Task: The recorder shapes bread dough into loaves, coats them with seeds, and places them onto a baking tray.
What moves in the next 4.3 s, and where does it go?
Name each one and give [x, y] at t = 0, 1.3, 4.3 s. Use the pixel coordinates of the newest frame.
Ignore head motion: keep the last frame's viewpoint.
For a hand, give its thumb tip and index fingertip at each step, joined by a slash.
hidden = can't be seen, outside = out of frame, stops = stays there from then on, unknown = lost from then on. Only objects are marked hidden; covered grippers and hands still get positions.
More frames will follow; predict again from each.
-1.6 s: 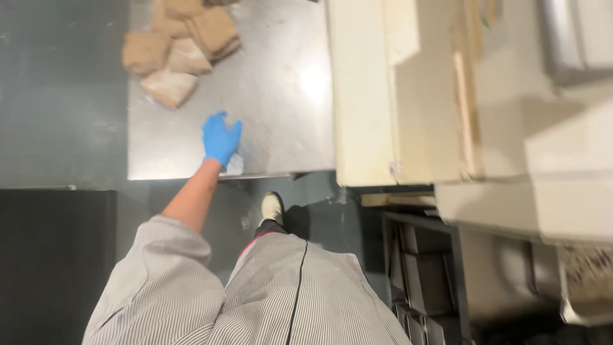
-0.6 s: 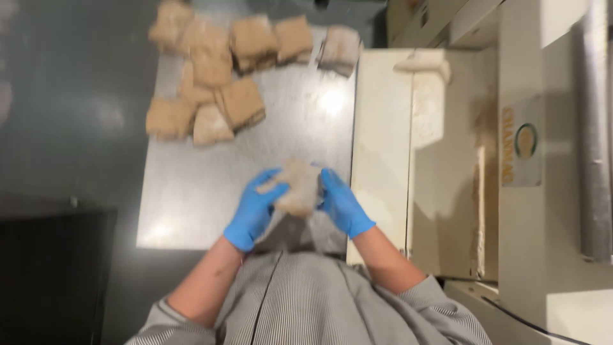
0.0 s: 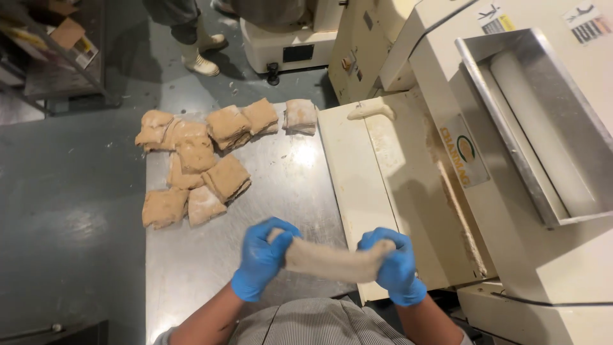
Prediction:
flour-dusted brown dough piece: [331, 262] [454, 234] [367, 234]
left hand: [291, 227]/[296, 228] [424, 215]/[430, 210] [356, 213]/[355, 213]
right hand: [389, 241]/[366, 244] [418, 237]/[439, 226] outside

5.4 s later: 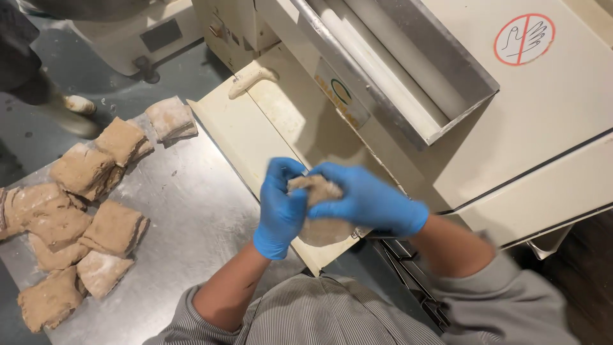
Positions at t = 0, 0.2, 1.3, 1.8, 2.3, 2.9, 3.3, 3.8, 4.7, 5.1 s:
flour-dusted brown dough piece: [321, 209] [353, 136] hidden hidden hidden hidden hidden hidden hidden hidden
brown dough piece: [126, 238] [126, 238] hidden hidden [99, 169] [129, 209] [163, 210] [152, 263] [88, 326] [186, 240]
brown dough piece: [113, 227] [113, 227] [113, 227] [113, 227] [77, 159] [125, 195] outside [57, 251] stops
left hand: [306, 188]/[303, 180] [244, 179]/[225, 149] unknown
right hand: [317, 213]/[315, 179] [353, 124]/[342, 113] unknown

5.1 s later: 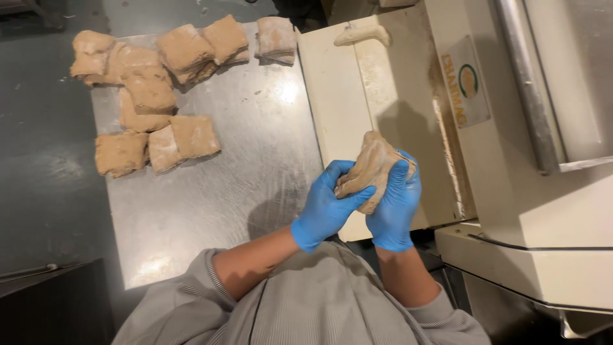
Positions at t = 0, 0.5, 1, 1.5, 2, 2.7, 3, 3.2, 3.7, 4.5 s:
brown dough piece: [374, 172] [363, 196] [452, 132] [485, 28] hidden hidden hidden hidden hidden hidden
brown dough piece: [195, 136] [195, 136] [195, 136] [160, 129] [225, 110] [377, 146] [410, 214] [405, 194] [403, 166] [388, 162]
left hand: [364, 190]/[356, 172] [374, 188]/[362, 180] [246, 132]/[223, 118] [157, 125]/[129, 118] [223, 121]/[211, 118] [349, 130]/[340, 111] [333, 183]/[345, 172] [384, 160]/[379, 129] [385, 174]/[388, 150] [369, 169]/[363, 156]
right hand: [404, 168]/[392, 154] [377, 203]/[390, 185] [499, 99]/[482, 101] [513, 11]/[517, 2] [405, 155]/[399, 144] [395, 150]/[383, 142] [398, 160]/[380, 146] [404, 165]/[378, 144] [450, 128]/[437, 112] [396, 187]/[385, 166]

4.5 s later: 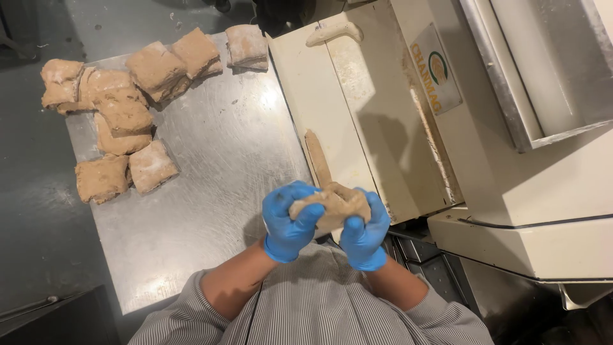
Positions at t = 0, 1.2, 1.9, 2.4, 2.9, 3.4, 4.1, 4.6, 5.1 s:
flour-dusted brown dough piece: [317, 159] [317, 159] [329, 127] [286, 178] [286, 184] [278, 212] [281, 201] [286, 187] [280, 168]
left hand: [323, 206]/[318, 192] [242, 210]/[245, 195] [249, 192]/[250, 183] [279, 156]/[264, 136] [299, 192]/[269, 153] [276, 247]/[276, 216] [280, 237]/[286, 210] [286, 201]/[287, 176] [274, 196]/[276, 154]
right hand: [354, 221]/[347, 196] [402, 122]/[396, 103] [325, 138]/[331, 128] [284, 155]/[294, 138] [296, 176]/[317, 150] [287, 234]/[294, 204] [290, 225]/[291, 196] [289, 181]/[285, 160] [291, 172]/[296, 139]

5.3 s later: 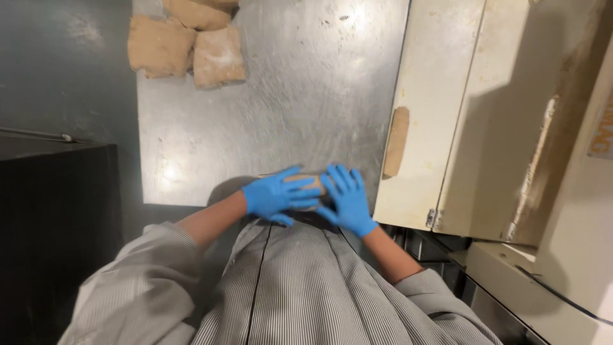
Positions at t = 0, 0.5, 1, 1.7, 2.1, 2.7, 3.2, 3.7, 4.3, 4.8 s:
flour-dusted brown dough piece: [311, 184] [312, 160] [335, 159] [413, 256] outside outside outside outside outside outside
left hand: [290, 224]/[316, 197] [290, 187]/[305, 145] [319, 176]/[329, 131] [393, 221]/[393, 227] outside outside outside outside outside outside
right hand: [318, 206]/[325, 173] [320, 167]/[325, 131] [356, 144]/[373, 114] [441, 311]/[445, 303] outside outside outside outside outside outside

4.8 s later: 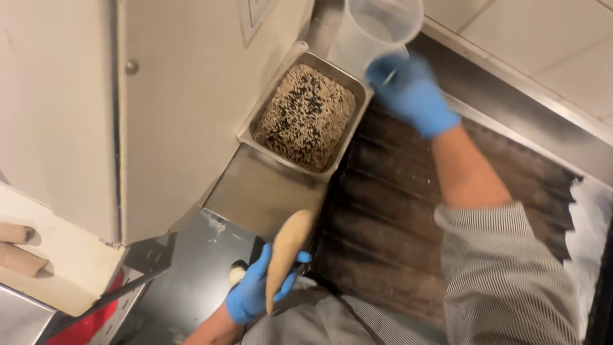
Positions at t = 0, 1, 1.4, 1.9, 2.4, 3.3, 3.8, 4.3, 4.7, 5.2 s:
flour-dusted brown dough piece: [286, 255] [292, 202] [281, 175] [310, 114] [341, 158] [374, 233] [343, 250] hidden hidden hidden
brown dough piece: [13, 233] [13, 233] [13, 233] [13, 233] [13, 233] [13, 233] [13, 233] outside outside outside
left hand: [269, 250]/[303, 259] [271, 197]/[306, 176] [267, 164]/[303, 149] [313, 116]/[319, 95] [337, 137]/[347, 150] [346, 234]/[358, 217] [206, 303]/[203, 282] outside outside outside
right hand: [369, 84]/[369, 75] [362, 192]/[339, 170] [316, 291]/[282, 243] [386, 267]/[401, 231] [404, 260]/[425, 237] [379, 250]/[389, 225] [273, 239]/[273, 221] [3, 242]/[27, 217] outside outside

